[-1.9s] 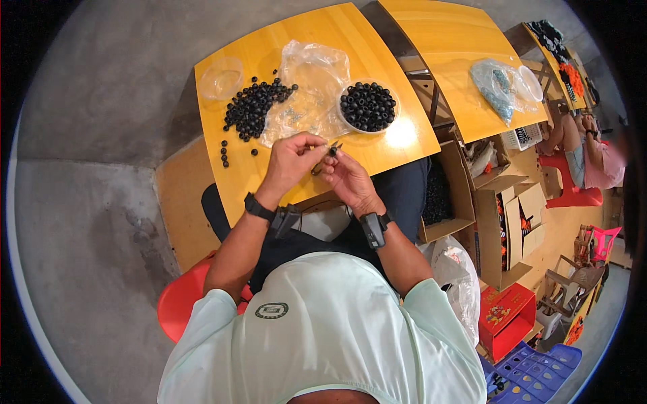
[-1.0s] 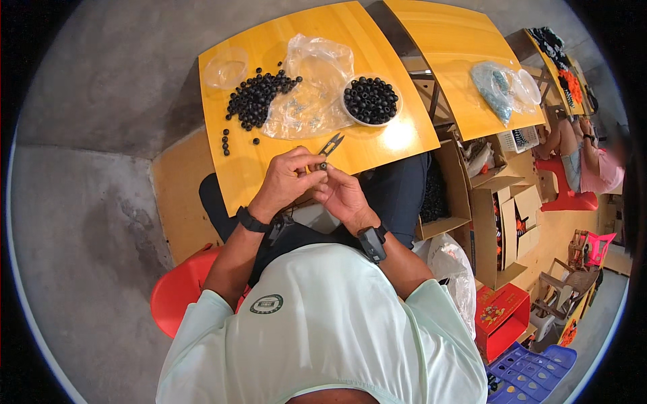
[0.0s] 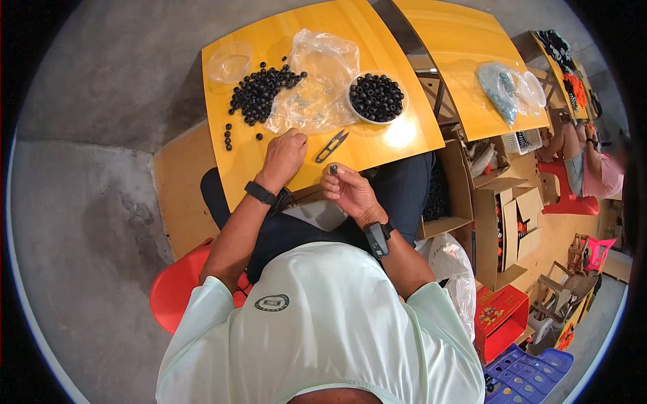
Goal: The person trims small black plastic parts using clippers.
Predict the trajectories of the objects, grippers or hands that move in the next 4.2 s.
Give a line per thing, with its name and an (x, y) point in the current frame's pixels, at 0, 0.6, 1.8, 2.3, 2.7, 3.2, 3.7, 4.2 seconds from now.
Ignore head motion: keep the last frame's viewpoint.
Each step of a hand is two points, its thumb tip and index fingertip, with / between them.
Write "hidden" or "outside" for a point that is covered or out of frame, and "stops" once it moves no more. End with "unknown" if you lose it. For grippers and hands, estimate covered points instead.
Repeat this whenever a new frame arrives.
left hand: (305, 145)/(305, 140) (320, 167)/(322, 162) (323, 175)/(325, 167) (321, 174)/(324, 166) (320, 175)/(325, 167) (318, 175)/(320, 168) (322, 176)/(323, 170) (323, 176)/(329, 165)
right hand: (340, 169)/(332, 172) (336, 168)/(326, 172) (335, 168)/(326, 173) (334, 169)/(325, 174) (332, 168)/(324, 174) (324, 172)/(318, 178) (324, 169)/(317, 179) (344, 161)/(331, 173)

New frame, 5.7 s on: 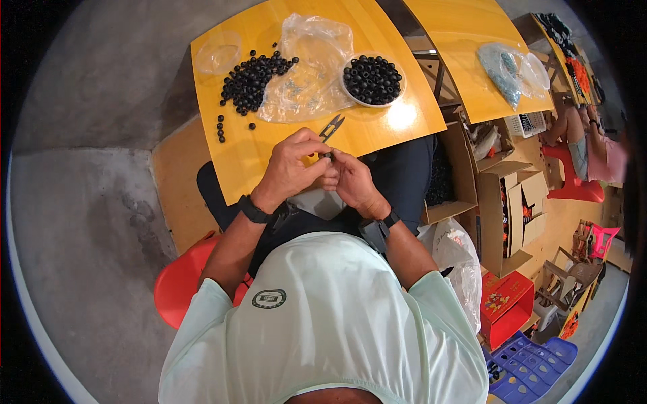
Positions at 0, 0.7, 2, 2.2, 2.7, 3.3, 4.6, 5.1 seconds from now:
black plastic bead: (329, 156) (324, 155) hidden hidden hidden hidden (333, 147) (346, 145)
left hand: (325, 159)/(327, 151) (319, 160)/(323, 150) (331, 153)/(334, 154) (333, 149)/(330, 160) (330, 144)/(327, 156) (326, 140)/(325, 152) (303, 146)/(311, 139) (295, 154)/(297, 152)
right hand: (334, 150)/(325, 161) (332, 156)/(316, 154) (334, 154)/(330, 162) (322, 161)/(321, 173) (320, 157)/(317, 170) (313, 157)/(306, 165) (346, 138)/(318, 145) (360, 138)/(335, 141)

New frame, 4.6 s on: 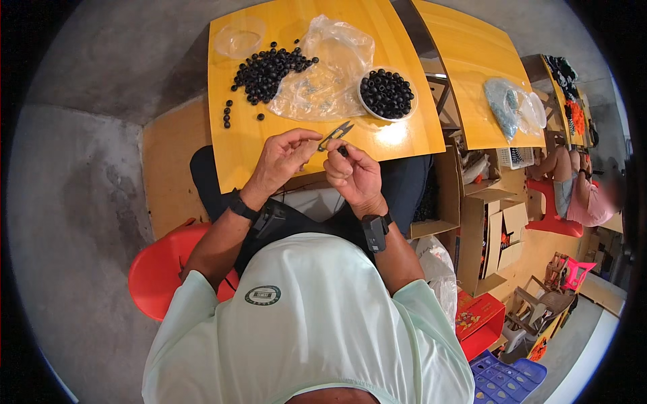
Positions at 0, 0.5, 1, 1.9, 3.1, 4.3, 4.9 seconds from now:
black plastic bead: (261, 117) (261, 117) (259, 118) (259, 128) (311, 162) (343, 137) (364, 126)
left hand: (313, 145)/(320, 139) (300, 152)/(301, 150) (264, 121)/(258, 108) (266, 132)/(264, 124) (310, 170)/(313, 155) (306, 129)/(305, 125) (320, 81)/(317, 82)
right hand: (356, 145)/(329, 146) (368, 147)/(345, 146) (465, 181)/(459, 175) (449, 192)/(443, 191) (321, 161)/(312, 160) (349, 138)/(342, 142) (369, 127)/(360, 133)

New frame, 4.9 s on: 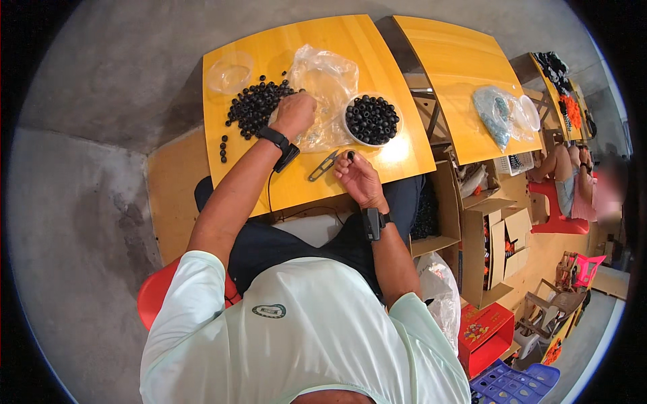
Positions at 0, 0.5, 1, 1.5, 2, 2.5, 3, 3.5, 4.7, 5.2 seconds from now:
black plastic bead: (350, 155) (348, 154) (337, 165) (325, 178) (311, 193) (332, 175) (331, 175) (331, 177) (323, 180) (319, 182)
left hand: (309, 111)/(306, 111) (334, 145)/(331, 143) (337, 166)/(339, 161) (320, 186)/(320, 174) (309, 200)/(309, 191) (213, 147)/(212, 146) (252, 121)/(250, 121) (238, 89)/(237, 88) (314, 175)/(315, 171) (311, 180)/(311, 177)
right hand: (356, 154)/(349, 160) (353, 154)/(344, 156) (344, 161)/(334, 163) (331, 178)/(320, 176) (320, 191)/(308, 191) (338, 177)/(330, 179) (339, 176)/(330, 178) (339, 177)/(329, 179) (330, 179)/(320, 181) (327, 182)/(317, 185)

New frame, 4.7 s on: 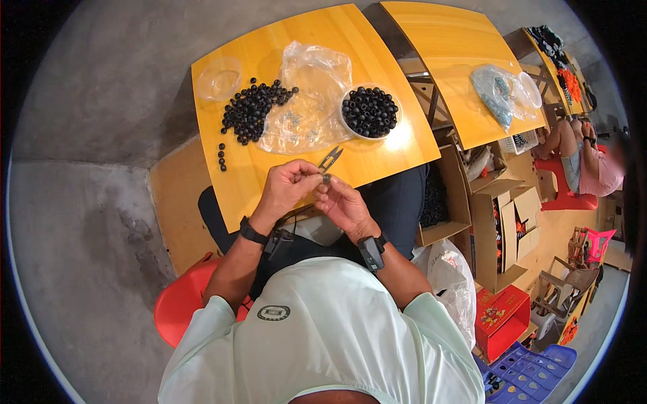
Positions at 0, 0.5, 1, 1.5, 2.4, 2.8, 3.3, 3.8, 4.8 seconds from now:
black plastic bead: (327, 179) (323, 182) (321, 183) (319, 186) (322, 191) (323, 196) hidden hidden hidden
left hand: (317, 176)/(318, 171) (315, 181)/(314, 177) (319, 187)/(315, 182) (318, 193)/(317, 186) (321, 200)/(319, 188) (321, 202)/(323, 192) (318, 200)/(325, 197) (316, 198)/(325, 195) (318, 176)/(317, 184)
right hand: (334, 178)/(324, 180) (331, 181)/(321, 185) (329, 183)/(319, 186) (327, 184)/(315, 189) (331, 185)/(313, 190) (333, 191)/(314, 199) (330, 193)/(315, 198) (329, 191)/(316, 196) (309, 191)/(304, 193)

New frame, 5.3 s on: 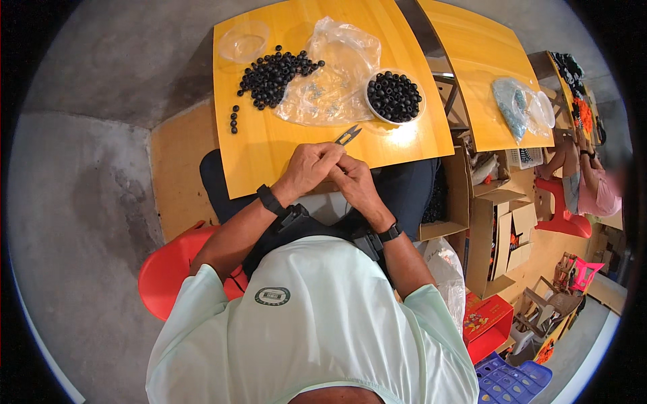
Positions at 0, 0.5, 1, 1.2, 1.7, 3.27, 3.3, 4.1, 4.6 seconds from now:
black plastic bead: hidden hidden (335, 156) (335, 161) (337, 166) hidden hidden (366, 156) hidden
left hand: (335, 151)/(339, 155) (339, 146)/(345, 145) (332, 164)/(336, 150) (331, 168)/(335, 153) (335, 173)/(341, 160) (328, 156)/(324, 167) (328, 156)/(324, 167) (306, 139)/(313, 152) (305, 140)/(306, 148)
right hand: (325, 166)/(323, 165) (333, 154)/(324, 157) (347, 152)/(332, 152) (346, 156)/(329, 158) (350, 161)/(332, 167) (320, 173)/(323, 172) (320, 173)/(323, 172) (374, 152)/(358, 162) (470, 174)/(466, 168)

